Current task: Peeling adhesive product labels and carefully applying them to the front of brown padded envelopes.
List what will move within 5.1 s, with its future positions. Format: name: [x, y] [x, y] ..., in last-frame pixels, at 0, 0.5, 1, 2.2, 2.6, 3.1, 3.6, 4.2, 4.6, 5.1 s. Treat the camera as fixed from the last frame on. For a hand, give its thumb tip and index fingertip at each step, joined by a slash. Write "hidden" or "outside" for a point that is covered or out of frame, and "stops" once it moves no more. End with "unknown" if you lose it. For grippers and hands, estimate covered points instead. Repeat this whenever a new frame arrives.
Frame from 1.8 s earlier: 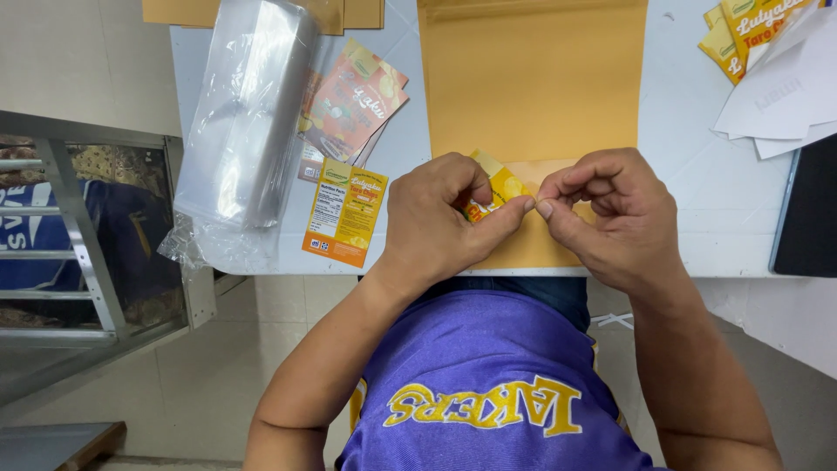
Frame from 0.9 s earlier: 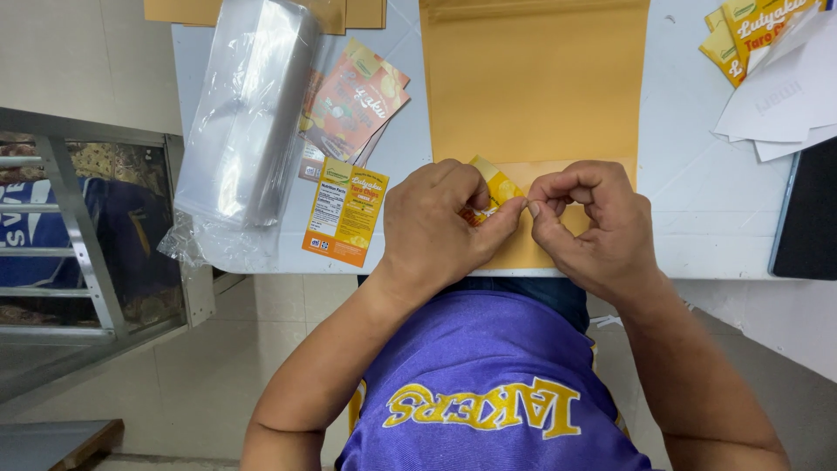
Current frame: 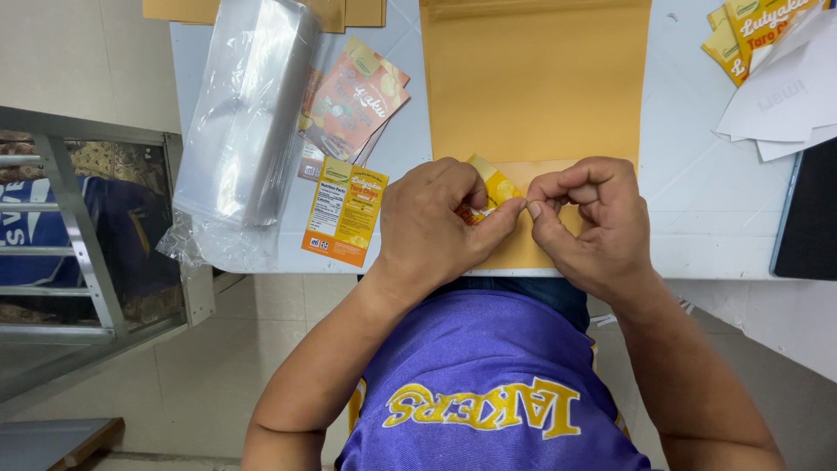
yellow Taro Chips front label: [488, 192] [485, 155] [479, 155] [527, 175] [531, 87] [532, 81] [533, 88] [536, 92] stops
left hand: [520, 201]/[473, 209] [522, 202]/[521, 194] [516, 196]/[513, 202] [517, 161]/[510, 150] [506, 100]/outside [513, 99]/[508, 57] [528, 127]/[517, 97] [530, 130]/[517, 105] [527, 131]/[508, 111] [523, 132]/[508, 115]
right hand: [534, 205]/[562, 181] [541, 192]/[586, 175] [529, 194]/[561, 185] [541, 173]/[532, 169] [530, 102]/[554, 110] [535, 101]/[564, 99] [539, 110]/[576, 98] [542, 114]/[577, 102] [538, 106]/[577, 92] [535, 50]/[592, 49]

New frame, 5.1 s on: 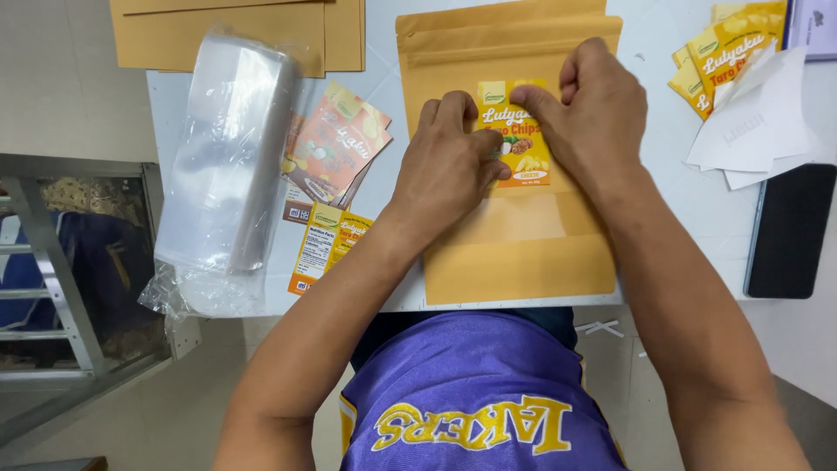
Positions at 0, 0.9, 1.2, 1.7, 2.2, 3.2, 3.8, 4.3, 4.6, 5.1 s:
brown kraft pouch: [514, 160] [514, 160] [514, 160] [514, 160] [514, 160] [520, 176] [568, 102] [529, 150] [553, 155] [523, 159]
yellow Taro Chips front label: [514, 133] [521, 121] [512, 133] [520, 137] [520, 137] [520, 137] [592, 48] hidden hidden hidden
white label backing paper: hidden [511, 135] [419, 222] [577, 164] [772, 112] [774, 128] stops
stack of brown kraft pouches: hidden hidden hidden [506, 15] [506, 15] [506, 15] [506, 15] [506, 15] [512, 168] [511, 167]
left hand: [506, 169]/[491, 152] [497, 140]/[468, 36] [396, 233]/[357, 161] [541, 160]/[523, 113] [545, 170]/[542, 115] [544, 318]/[535, 273] [422, 260]/[432, 231] [521, 352]/[528, 344] [448, 261]/[414, 203] [460, 228]/[417, 169]
right hand: [514, 89]/[568, 88] [536, 85]/[532, 80] [478, 176]/[536, 80] [574, 171]/[594, 136] [796, 111]/outside [640, 161]/[655, 135] [731, 149]/[703, 134] [611, 139]/[617, 90] [631, 164]/[651, 131] [604, 179]/[620, 112]

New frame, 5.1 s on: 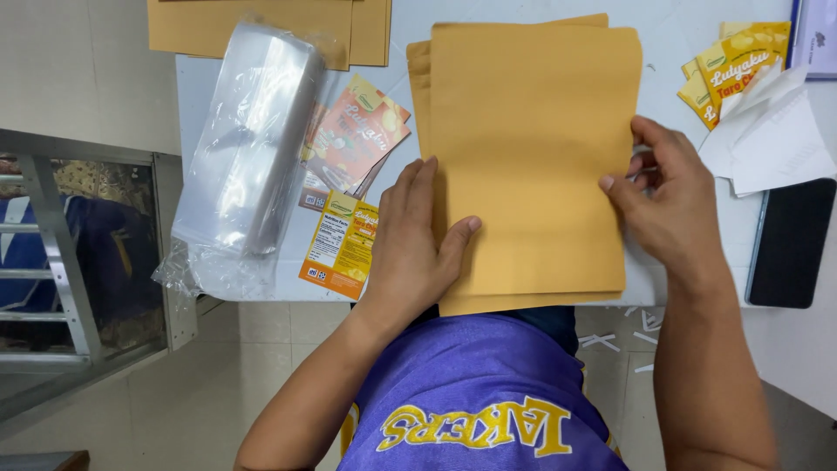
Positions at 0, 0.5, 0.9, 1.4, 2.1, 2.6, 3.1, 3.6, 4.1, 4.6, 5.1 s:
yellow nutrition facts label: [341, 245] [341, 245] [341, 245] [343, 246] [494, 116] [502, 115] [549, 142] [520, 176] stops
left hand: [472, 220]/[433, 162] [464, 199]/[432, 141] [386, 218]/[364, 174] [354, 280]/[304, 218] [471, 139]/[458, 135] [476, 134]/[467, 134] [524, 159]/[499, 122] [552, 165]/[523, 174] [553, 173]/[514, 187] [545, 167]/[506, 181] [542, 165]/[506, 181]
right hand: [611, 182]/[629, 119] [596, 176]/[607, 136] [596, 180]/[631, 130] [474, 181]/[481, 117] [592, 131]/[638, 89] [596, 175]/[637, 145] [575, 141]/[590, 114] [563, 179]/[572, 147] [561, 180]/[579, 148] [558, 177]/[576, 151] [559, 172]/[578, 151]

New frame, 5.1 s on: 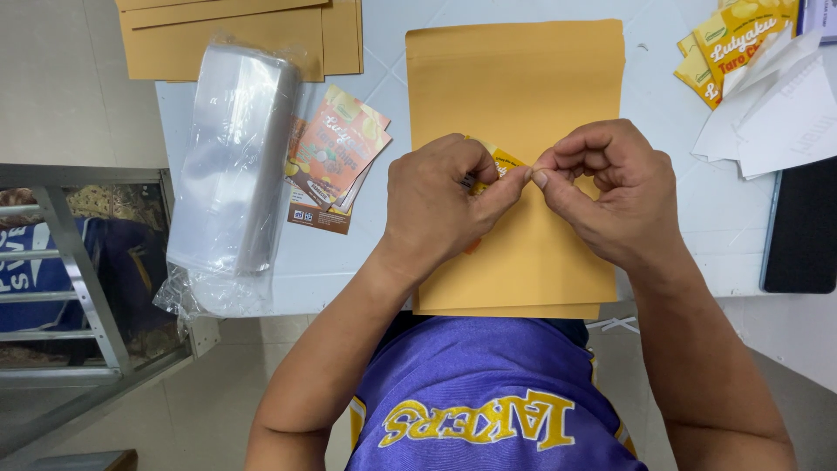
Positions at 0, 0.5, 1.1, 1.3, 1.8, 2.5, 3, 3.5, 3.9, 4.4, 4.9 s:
yellow nutrition facts label: [487, 184] [486, 180] [487, 179] [490, 154] [491, 129] [525, 166] [529, 150] [520, 157] [516, 156] stops
left hand: [520, 170]/[486, 187] [521, 163]/[483, 187] [525, 166]/[483, 187] [514, 150]/[489, 148] [521, 162]/[529, 164] [512, 171]/[511, 139] [516, 130]/[521, 113] [478, 167]/[481, 68] [487, 162]/[485, 143] [504, 179]/[492, 158] [504, 179]/[496, 150]
right hand: [542, 174]/[559, 150] [538, 170]/[565, 144] [543, 169]/[582, 142] [554, 163]/[592, 136] [540, 162]/[572, 144] [518, 176]/[503, 182] [517, 146]/[539, 153] [525, 175]/[552, 184] [523, 176]/[556, 167] stops

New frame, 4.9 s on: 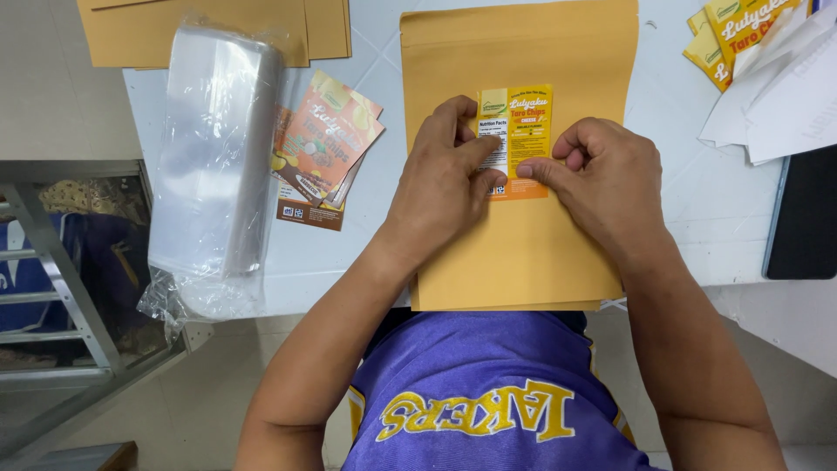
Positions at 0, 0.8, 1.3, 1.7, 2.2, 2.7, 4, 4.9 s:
brown kraft pouch: [519, 154] [519, 154] [519, 154] [519, 154] [519, 154] [519, 154] [512, 169] [492, 176]
yellow nutrition facts label: [513, 143] [513, 145] [514, 146] [519, 143] [518, 145] [511, 154] [502, 158] [502, 158]
white label backing paper: hidden hidden hidden hidden [480, 181] [395, 231] [790, 104] [790, 104]
left hand: [505, 169]/[496, 139] [495, 173]/[493, 156] [496, 172]/[490, 132] [463, 146]/[472, 87] [470, 198]/[447, 90] [374, 239]/[336, 182] [421, 197]/[394, 168] [425, 213]/[407, 208]
right hand: [520, 165]/[560, 157] [518, 113]/[571, 117] [514, 87]/[557, 90] [543, 80]/[554, 84] [531, 98]/[533, 91] [477, 188]/[522, 113] outside [492, 161]/[524, 88]

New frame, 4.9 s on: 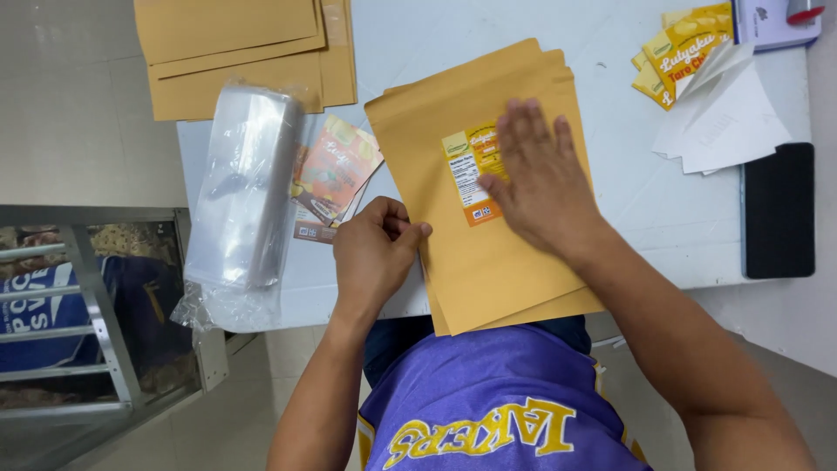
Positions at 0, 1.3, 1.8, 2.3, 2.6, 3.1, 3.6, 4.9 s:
brown kraft pouch: [481, 194] [372, 5] outside [236, 0] [240, 24] [248, 67] hidden hidden
orange chips label: [339, 165] [339, 165] [339, 165] [339, 165] [351, 152] [356, 158] [399, 189] [454, 223]
left hand: [422, 225]/[407, 222] [244, 38]/[201, 12] outside unknown
right hand: [478, 179]/[500, 118] [625, 189]/[627, 160] [612, 196]/[613, 184] [562, 162]/[568, 151] [454, 237]/[457, 176] [449, 239]/[451, 182] [482, 204]/[478, 167] [501, 222]/[515, 202]

